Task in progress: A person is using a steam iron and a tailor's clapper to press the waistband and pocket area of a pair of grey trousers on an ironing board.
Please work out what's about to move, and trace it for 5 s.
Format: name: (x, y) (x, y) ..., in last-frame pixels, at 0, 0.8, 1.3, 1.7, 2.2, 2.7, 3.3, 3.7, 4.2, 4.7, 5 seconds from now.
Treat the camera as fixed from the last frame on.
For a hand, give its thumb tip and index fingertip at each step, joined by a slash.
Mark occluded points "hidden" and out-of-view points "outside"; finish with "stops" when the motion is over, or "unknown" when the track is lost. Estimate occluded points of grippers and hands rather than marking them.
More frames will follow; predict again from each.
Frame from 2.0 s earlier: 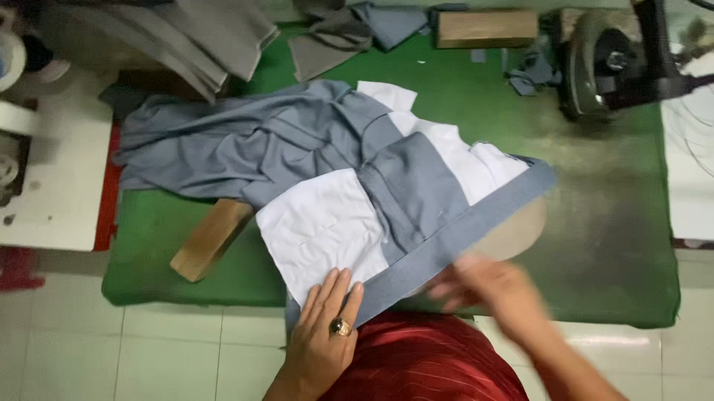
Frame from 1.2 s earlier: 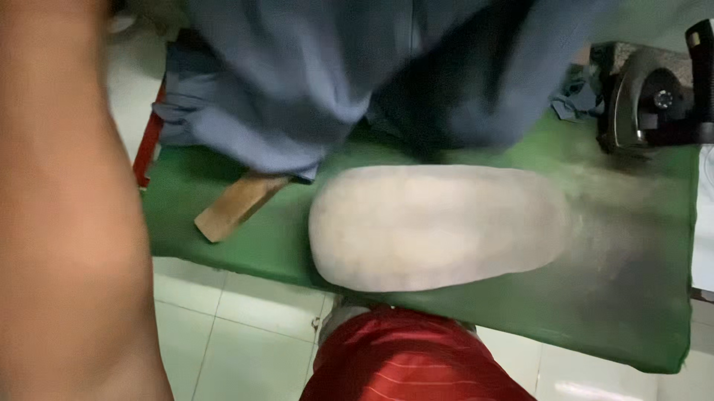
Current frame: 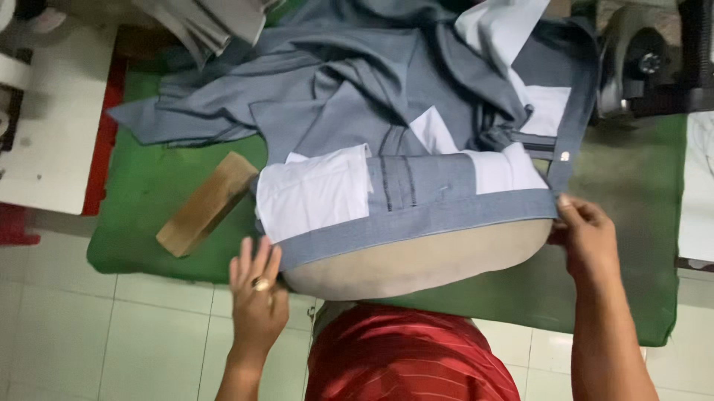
grey trousers with white pockets: (385, 128) (374, 124) (374, 124) (374, 124) (374, 124) (374, 124) (374, 124) (363, 115) stops
black and steel steam iron: (653, 61) (654, 67) (519, 187) (451, 192) (431, 175) (460, 222) (410, 206) (369, 195) (442, 179) (444, 196) (443, 202)
left hand: (271, 287)/(277, 248) (461, 268)/(457, 231) (371, 245)/(349, 193) (356, 243)/(323, 191) (352, 240)/(312, 189) (336, 237)/(301, 195) (243, 258)/(236, 246) (245, 231)/(262, 246) (244, 230)/(260, 259) (228, 238)/(237, 235) (330, 244)/(293, 197)
right hand: (569, 198)/(580, 207) (652, 16)/(654, 30) (522, 207)/(536, 182) (408, 180)/(460, 184) (367, 113)/(439, 146) (416, 197)/(472, 207) (373, 237)/(410, 196) (315, 205)/(375, 184) (381, 134)/(444, 137) (389, 117)/(443, 181) (384, 129)/(439, 183)

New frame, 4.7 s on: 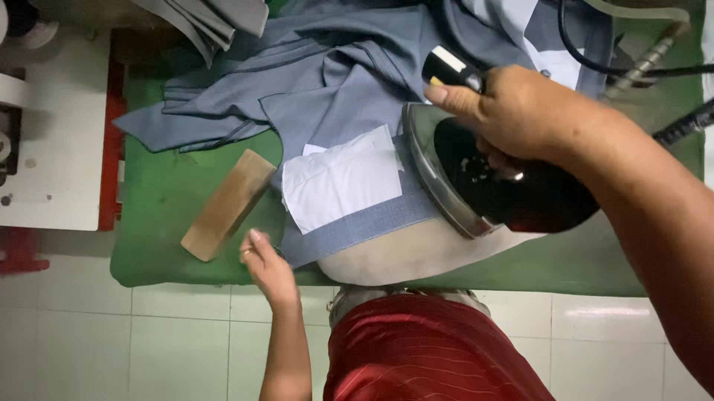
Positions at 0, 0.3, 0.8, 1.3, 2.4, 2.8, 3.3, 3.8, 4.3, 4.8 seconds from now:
black and steel steam iron: (491, 167) (490, 173) (475, 166) (519, 159) (470, 169) (487, 173) (546, 161) (537, 186) (491, 202) (399, 216)
wooden tailor's clapper: (229, 205) (229, 205) (229, 205) (229, 205) (229, 205) (229, 205) (229, 205) (229, 205) (229, 205) (236, 192)
left hand: (255, 240)/(263, 237) (368, 232)/(325, 189) (387, 237)/(348, 186) (386, 234)/(345, 187) (392, 232)/(359, 181) (385, 229)/(352, 183) (384, 227)/(353, 183) (384, 231)/(365, 188) (282, 220)/(271, 196) (253, 205)/(222, 169)
right hand: (425, 92)/(489, 151) (421, 105)/(483, 155) (408, 90)/(448, 135) (471, 84)/(507, 108) (399, 109)/(453, 130) (424, 115)/(476, 129) (502, 86)/(552, 129) (508, 195)/(545, 176) (417, 240)/(465, 204) (332, 249)/(363, 216)

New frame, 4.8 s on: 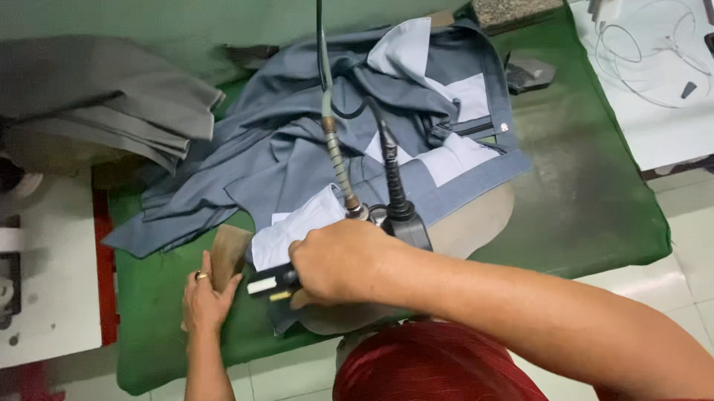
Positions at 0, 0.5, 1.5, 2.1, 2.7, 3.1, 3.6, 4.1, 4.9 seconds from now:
black and steel steam iron: (346, 262) (421, 189) (517, 195) (542, 213) (464, 196) (435, 192) (401, 242) (472, 189) (552, 201)
wooden tailor's clapper: (221, 273) (245, 295) (368, 202) (370, 175) (274, 197) (270, 270) (266, 269) (333, 271) (399, 218)
left hand: (239, 281)/(204, 256) (246, 307)/(224, 278) (392, 230)/(386, 184) (396, 189)/(386, 152) (304, 207)/(277, 184) (285, 269)/(249, 243) (278, 261)/(247, 236) (348, 290)/(341, 247) (415, 249)/(424, 203)
right hand: (290, 307)/(318, 269) (380, 176)/(399, 166) (487, 173)/(510, 166) (524, 199)/(530, 186) (431, 203)/(441, 183) (399, 203)/(417, 187) (351, 310)/(374, 257) (429, 186)/(454, 170) (534, 184)/(544, 175)

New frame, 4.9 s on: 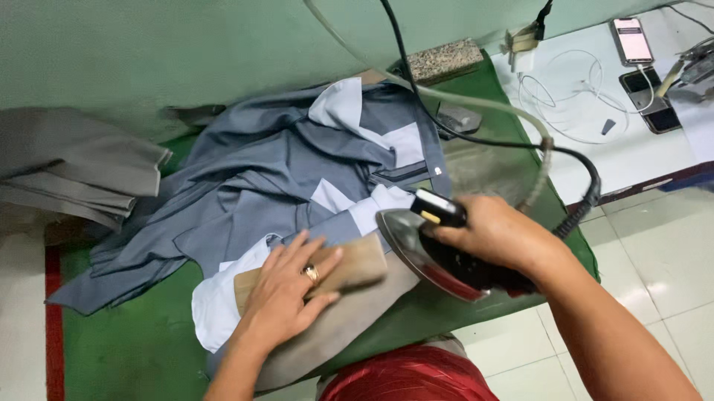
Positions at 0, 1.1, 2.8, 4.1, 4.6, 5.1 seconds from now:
black and steel steam iron: (452, 251) (489, 146) (490, 142) (313, 285) (270, 309) (276, 338)
wooden tailor's clapper: (312, 275) (294, 280) (153, 351) stops
left hand: (337, 300)/(342, 256) (327, 299)/(308, 259) (327, 329)/(302, 296) (250, 309)/(230, 260) (203, 348)/(196, 343) (234, 382)/(226, 384)
right hand: (433, 237)/(447, 225) (477, 113)/(499, 118) (475, 119)/(478, 131) (280, 313)/(321, 276) (213, 330)/(270, 290) (216, 368)/(270, 322)

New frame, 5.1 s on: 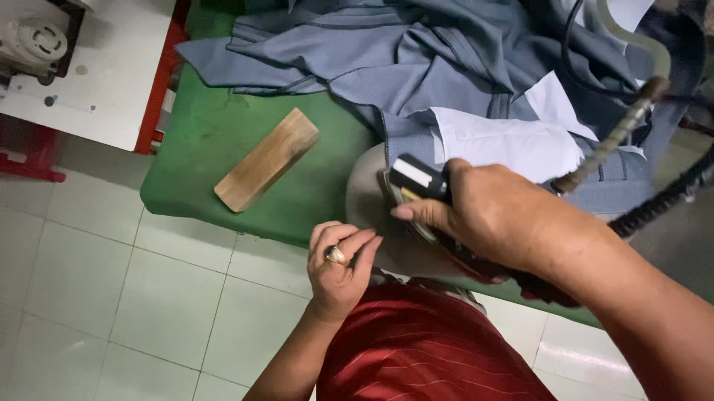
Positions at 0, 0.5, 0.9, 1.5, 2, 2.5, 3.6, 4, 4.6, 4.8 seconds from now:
black and steel steam iron: (480, 228) (482, 217) (546, 218) (461, 227) (437, 223) (532, 214) (641, 217) (642, 210) (541, 159) (504, 152)
wooden tailor's clapper: (267, 159) (267, 159) (267, 159) (267, 159) (267, 159) (280, 165) (474, 204) (403, 214) (376, 225) (373, 224)
left hand: (377, 239)/(375, 237) (381, 252)/(377, 247) (415, 256)/(401, 229) (261, 255)/(268, 240) (291, 183)/(264, 146) (289, 158)/(265, 128) (492, 243)/(515, 199) (427, 244)/(435, 201) (393, 252)/(395, 211) (390, 253)/(393, 210)
right hand: (401, 219)/(462, 207) (420, 208)/(487, 198) (520, 222)/(566, 202) (365, 255)/(413, 230) (352, 260)/(386, 235) (482, 233)/(532, 209) (617, 193)/(657, 187) (592, 226)/(640, 210) (455, 130)/(520, 135) (422, 129)/(477, 132)

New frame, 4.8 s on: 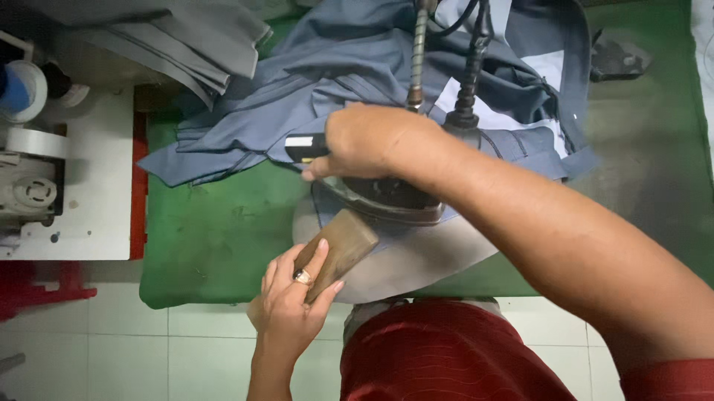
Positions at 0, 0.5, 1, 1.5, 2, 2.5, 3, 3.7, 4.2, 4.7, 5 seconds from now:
black and steel steam iron: (385, 178) (464, 167) (506, 173) (546, 226) (543, 189) (452, 171) (394, 190) (336, 204) (464, 194) (537, 187) (566, 189)
wooden tailor's clapper: (316, 267) (315, 270) (315, 272) (400, 150) (325, 181) (288, 213) (266, 263) (256, 271) (332, 195) (362, 231) (402, 207)
left hand: (339, 289)/(325, 251) (337, 291)/(323, 254) (334, 292)/(323, 254) (434, 185)/(430, 129) (356, 191)/(343, 155) (301, 210)/(282, 176) (266, 252)/(240, 230) (250, 258)/(227, 239) (340, 239)/(307, 186) (391, 262)/(401, 218) (431, 241)/(442, 198)
right hand: (303, 185)/(360, 167) (387, 147)/(449, 139) (439, 150)/(497, 145) (503, 235)/(549, 227) (483, 163)/(531, 157) (377, 164)/(421, 147) (317, 208)/(363, 179) (262, 234)/(300, 199) (385, 161)/(447, 161) (487, 150)/(531, 148) (517, 150)/(562, 144)

